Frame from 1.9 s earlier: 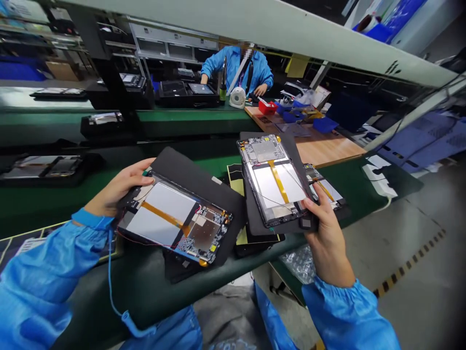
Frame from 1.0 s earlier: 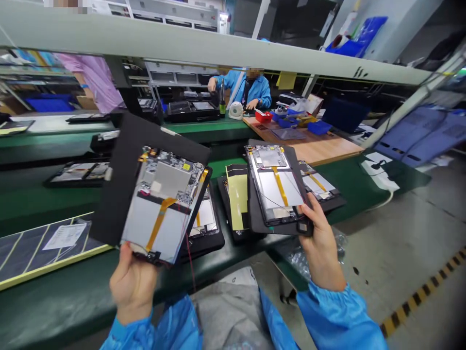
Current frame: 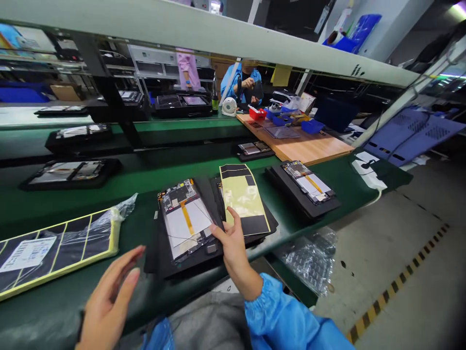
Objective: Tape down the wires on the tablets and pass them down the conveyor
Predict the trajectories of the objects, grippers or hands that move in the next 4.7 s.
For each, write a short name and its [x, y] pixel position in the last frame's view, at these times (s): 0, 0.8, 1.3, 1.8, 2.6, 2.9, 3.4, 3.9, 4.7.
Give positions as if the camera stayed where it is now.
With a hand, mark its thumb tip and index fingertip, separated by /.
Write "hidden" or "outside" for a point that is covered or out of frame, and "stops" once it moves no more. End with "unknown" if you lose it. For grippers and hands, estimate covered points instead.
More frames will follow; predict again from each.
opened tablet on black foam pad: [186, 220] [178, 211] stops
small black tape strip: hidden hidden [220, 210] [215, 201] [197, 214] [203, 214] [210, 226] [217, 222] [210, 229]
left hand: [140, 272]/[143, 254] [197, 246]/[210, 245] [197, 246]/[215, 246] [193, 243]/[203, 234] [185, 240]/[203, 237] [184, 240]/[203, 237] [189, 240]/[205, 237] [198, 227]/[210, 234] [215, 222]/[206, 227]
right hand: [209, 221]/[226, 204] [213, 251]/[205, 227] [224, 231]/[217, 208] [217, 228]/[209, 201] [213, 231]/[192, 216] [215, 234]/[197, 217] [224, 238]/[219, 212] [232, 218]/[221, 218] [233, 225]/[213, 225]

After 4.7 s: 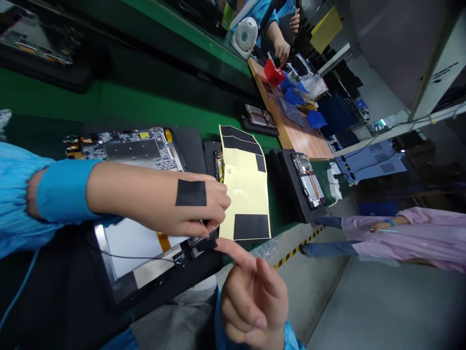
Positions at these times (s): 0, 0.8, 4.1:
left hand: [213, 227]/[197, 235] [209, 222]/[199, 234] [190, 274]/[203, 265]
right hand: [255, 251]/[215, 242] [240, 256]/[201, 240] [354, 290]/[323, 287]

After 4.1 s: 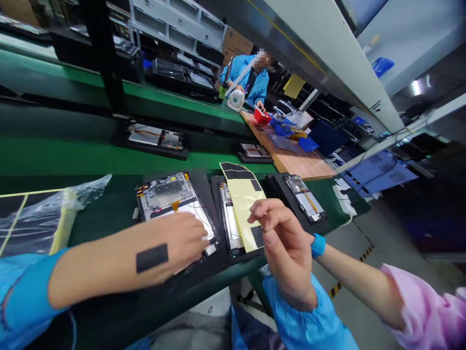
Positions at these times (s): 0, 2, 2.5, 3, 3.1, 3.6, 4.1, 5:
right hand: [265, 228]/[259, 234] [212, 223]/[220, 192] [209, 230]/[214, 198] [216, 206]/[216, 211] [206, 208]/[210, 211] [206, 221]/[214, 218] [197, 213]/[206, 212] [197, 212]/[206, 209]

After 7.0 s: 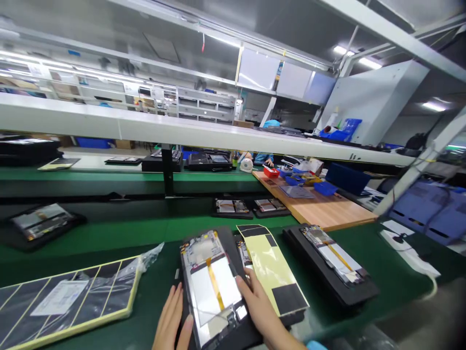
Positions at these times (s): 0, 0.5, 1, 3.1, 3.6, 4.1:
opened tablet on black foam pad: [213, 286] [204, 214] [199, 172] [192, 204] stops
small black tape strip: hidden hidden hidden hidden [199, 345] [224, 321]

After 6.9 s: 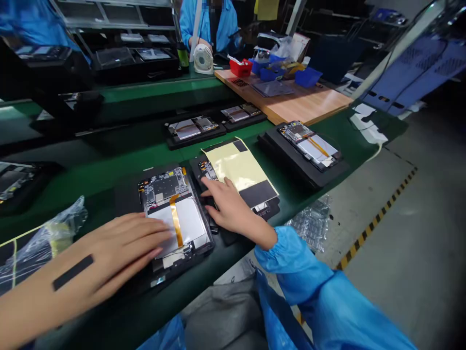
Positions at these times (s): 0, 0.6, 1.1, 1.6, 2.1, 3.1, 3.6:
small black tape strip: [231, 195] [219, 184] [219, 209] [241, 211] [212, 247] [194, 220] [193, 222]
right hand: [210, 205]/[196, 183] [215, 222]/[215, 190] [219, 242]/[215, 213] [220, 250]/[230, 219] [205, 281]/[197, 260] [199, 243]/[191, 232] [197, 244]/[186, 237]

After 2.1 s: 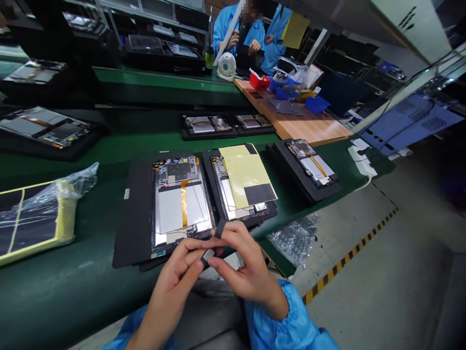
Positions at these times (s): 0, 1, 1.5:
small black tape strip: [220, 228] [203, 205] [202, 206]
left hand: [205, 252]/[207, 246] [168, 234]/[203, 225] [168, 233]/[200, 225]
right hand: [208, 258]/[209, 235] [203, 226]/[199, 215] [201, 228]/[195, 217]

